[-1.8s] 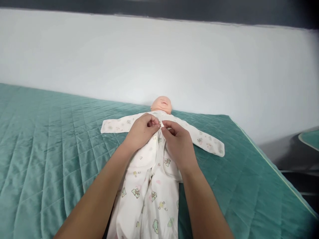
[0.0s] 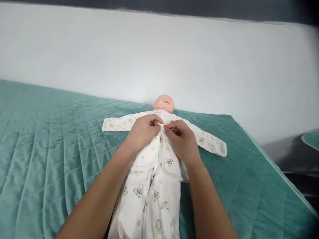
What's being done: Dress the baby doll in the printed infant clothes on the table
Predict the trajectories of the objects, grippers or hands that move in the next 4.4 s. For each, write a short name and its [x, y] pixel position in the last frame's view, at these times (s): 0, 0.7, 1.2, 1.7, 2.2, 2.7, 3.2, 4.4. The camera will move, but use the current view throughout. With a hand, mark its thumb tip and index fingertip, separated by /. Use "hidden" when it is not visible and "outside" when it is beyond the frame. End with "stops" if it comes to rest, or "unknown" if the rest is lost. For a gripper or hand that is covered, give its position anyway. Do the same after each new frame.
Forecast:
left hand: [159, 128]/[164, 125] [160, 125]/[163, 124] [161, 120]/[159, 123] [161, 140]/[159, 137] [160, 138]/[156, 139] [157, 141]/[157, 141] [157, 143]/[157, 144] [163, 140]/[162, 141]
right hand: [167, 128]/[167, 131] [166, 129]/[166, 132] [177, 121]/[169, 129] [162, 145]/[172, 146] [166, 134]/[170, 145] [159, 135]/[162, 146] [161, 134]/[164, 145] [163, 134]/[164, 143]

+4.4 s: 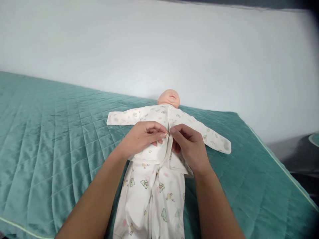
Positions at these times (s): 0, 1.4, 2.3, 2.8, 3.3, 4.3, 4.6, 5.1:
white printed baby shirt: [167, 135] [168, 133] [167, 134] [167, 135] [166, 134] [161, 136] [159, 133] [164, 132]
left hand: [170, 134]/[169, 136] [168, 134]/[165, 137] [163, 135]/[165, 130] [164, 139]/[168, 138] [153, 116]/[155, 117] [163, 114]/[167, 104] [144, 118]/[146, 110] [118, 129]/[112, 118]
right hand: [170, 128]/[170, 138] [172, 127]/[171, 135] [172, 126]/[169, 129] [172, 126]/[170, 127] unknown

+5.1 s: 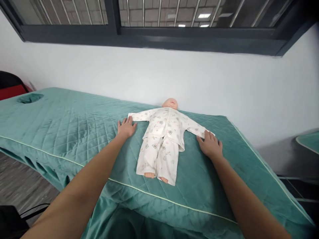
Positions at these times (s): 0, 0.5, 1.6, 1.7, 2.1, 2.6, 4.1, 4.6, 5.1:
white baby garment with teal prints: hidden hidden hidden hidden hidden hidden outside outside [140, 223]
left hand: [136, 122]/[132, 116] [134, 119]/[130, 115] [139, 176]/[139, 163] [139, 173]/[140, 166] [137, 172]/[139, 171] [143, 178]/[144, 168] [40, 233]/[37, 222] unknown
right hand: [199, 135]/[206, 130] [204, 139]/[212, 136] [179, 188]/[180, 174] [171, 192]/[172, 176] [158, 172]/[154, 170] [167, 185]/[163, 170] unknown

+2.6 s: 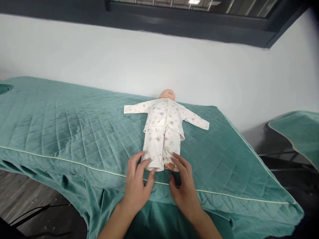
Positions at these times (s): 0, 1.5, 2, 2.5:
white baby garment with teal prints: hidden outside outside [153, 211]
left hand: [150, 169]/[151, 160] [41, 238]/[35, 229] unknown

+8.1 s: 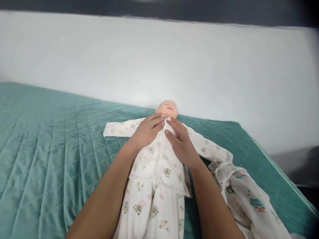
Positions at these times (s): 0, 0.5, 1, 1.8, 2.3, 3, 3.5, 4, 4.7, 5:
white printed baby shirt: [161, 149] [161, 149] [161, 149] [166, 152] [163, 152] [162, 153] [162, 153] [162, 154] [163, 153] [172, 147]
left hand: [163, 122]/[171, 118] [163, 122]/[171, 117] [162, 136]/[168, 129] [170, 137]/[174, 138] [162, 149]/[163, 149] [162, 152]/[162, 154] [164, 153]/[161, 156] [163, 155]/[162, 158] [166, 153]/[165, 150] [148, 134]/[147, 135]
right hand: [166, 131]/[166, 122] [166, 131]/[166, 119] [167, 147]/[171, 130] [171, 144]/[173, 137] [171, 148]/[168, 150] [164, 152]/[165, 153] [166, 151]/[166, 153] [166, 153]/[166, 154] [164, 151]/[165, 153] [199, 142]/[195, 147]

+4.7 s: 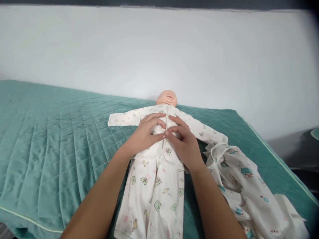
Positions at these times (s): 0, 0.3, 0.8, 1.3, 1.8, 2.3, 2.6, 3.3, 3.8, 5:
white printed baby shirt: [164, 136] [172, 132] [160, 130] [163, 134] [162, 131] [160, 128] [161, 129] [135, 133] [135, 132] [140, 131]
baby doll: [167, 98] [167, 98] [167, 98] [167, 98] [167, 98] [167, 98] [167, 98] [168, 100] [168, 100] [177, 100]
left hand: [167, 134]/[167, 131] [151, 118]/[149, 120] [134, 116]/[134, 116] [121, 121]/[126, 110] [144, 114]/[145, 108] [135, 110]/[137, 106] [133, 111]/[135, 108] [133, 110]/[136, 109] [131, 110]/[133, 109] [129, 114]/[131, 111]
right hand: [166, 132]/[166, 134] [197, 124]/[193, 130] [187, 126]/[191, 123] [200, 131]/[203, 128] [186, 124]/[188, 115] [197, 120]/[191, 118] [202, 121]/[195, 116] [138, 117]/[138, 109] [137, 117]/[139, 113] [145, 111]/[144, 104]

